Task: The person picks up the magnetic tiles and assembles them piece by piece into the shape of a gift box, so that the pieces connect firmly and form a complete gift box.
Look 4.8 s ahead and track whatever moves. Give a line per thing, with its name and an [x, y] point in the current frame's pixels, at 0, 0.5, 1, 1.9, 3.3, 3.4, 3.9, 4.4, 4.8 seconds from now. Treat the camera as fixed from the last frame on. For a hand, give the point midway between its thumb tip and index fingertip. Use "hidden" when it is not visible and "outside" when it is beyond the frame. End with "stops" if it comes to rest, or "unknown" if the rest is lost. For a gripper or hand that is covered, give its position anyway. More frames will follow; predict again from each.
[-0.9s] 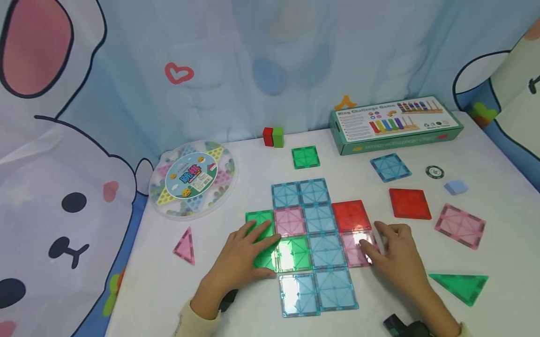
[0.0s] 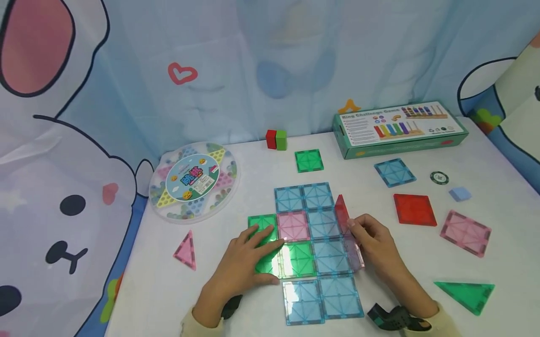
blue square magnetic tile: [303, 301] [303, 301] [303, 301] [303, 301] [303, 301] [303, 301] [305, 300] [307, 296] [302, 278]
blue square magnetic tile: [341, 297] [341, 297] [341, 297] [341, 297] [341, 297] [341, 297] [341, 297] [347, 297] [342, 276]
blue square magnetic tile: [289, 198] [294, 196] [294, 199] [298, 207] [292, 206] stops
green square magnetic tile: [263, 226] [263, 226] [263, 226] [263, 226] [278, 221] stops
green square magnetic tile: [267, 261] [267, 261] [267, 261] [267, 261] [279, 257] stops
left hand: [288, 261] [308, 208] [317, 197] [319, 201] [289, 244] [290, 244] [344, 310] [338, 303] [326, 270]

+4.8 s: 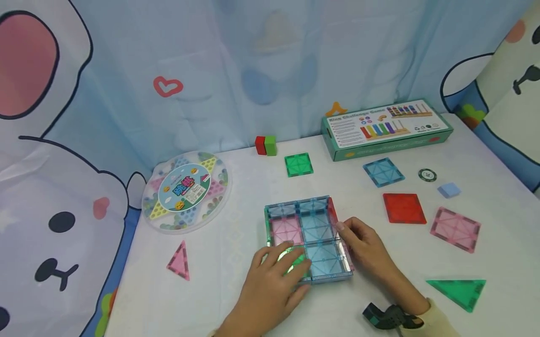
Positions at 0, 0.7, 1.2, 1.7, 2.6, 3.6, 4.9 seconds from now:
red square magnetic tile: [404, 208] [403, 207] [331, 204] [315, 219] [314, 214] stops
blue square magnetic tile: [384, 172] [384, 172] [384, 172] [384, 172] [384, 172] [333, 239] [326, 253]
left hand: [316, 272] [281, 258] [280, 258] unknown
right hand: [345, 229] [410, 212] [346, 208] [330, 218] [342, 194] [353, 246] [349, 241]

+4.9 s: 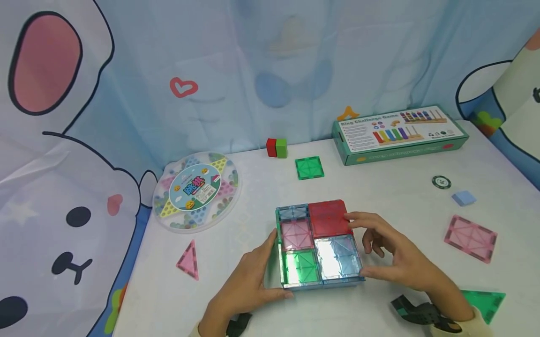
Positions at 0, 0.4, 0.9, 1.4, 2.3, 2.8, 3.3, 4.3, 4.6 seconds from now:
pink square magnetic tile: [471, 239] [471, 239] [471, 239] [471, 239] [340, 217] [295, 226] [296, 222] stops
green square magnetic tile: [309, 168] [309, 168] [309, 168] [309, 168] [309, 168] [309, 168] [309, 168] [315, 188] [299, 257]
pink triangular magnetic tile: [188, 261] [193, 259] [199, 256] [202, 254] [201, 261] stops
left hand: [291, 261] [224, 242] [208, 252] [211, 253] [288, 266] stops
right hand: [362, 246] [361, 250] [361, 251] [438, 221] [338, 220] [292, 231] [314, 183] [319, 196] [306, 259]

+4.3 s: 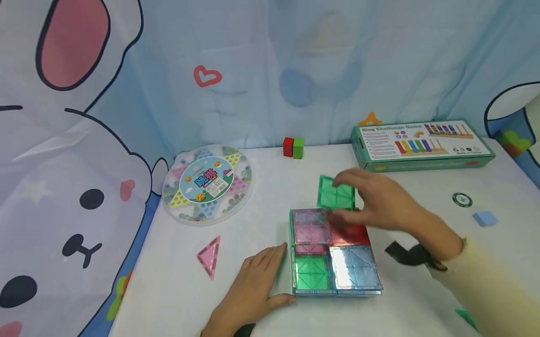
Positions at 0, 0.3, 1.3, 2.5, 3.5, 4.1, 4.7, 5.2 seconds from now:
green square magnetic tile: [337, 194] [316, 265] [314, 267] [316, 267] [315, 267] [308, 266] stops
left hand: [298, 270] [299, 271] [305, 269] [308, 269] [305, 269] [299, 268] [265, 249] [224, 250]
right hand: [340, 202] [323, 268] [368, 229] [379, 225] [374, 230] [369, 230] [424, 256] unknown

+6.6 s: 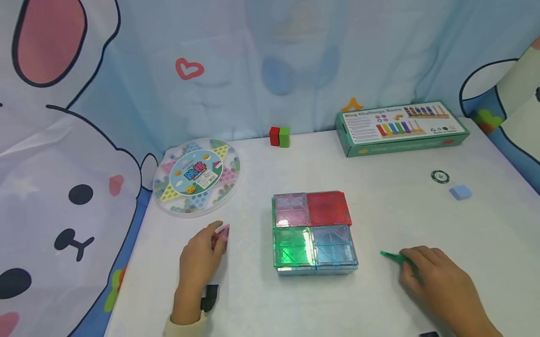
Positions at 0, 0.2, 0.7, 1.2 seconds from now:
green triangular magnetic tile: [400, 259] [396, 246] [326, 225] [332, 222]
left hand: [229, 231] [232, 233] [237, 239] [240, 239]
right hand: [409, 260] [403, 244] [337, 225] [352, 229]

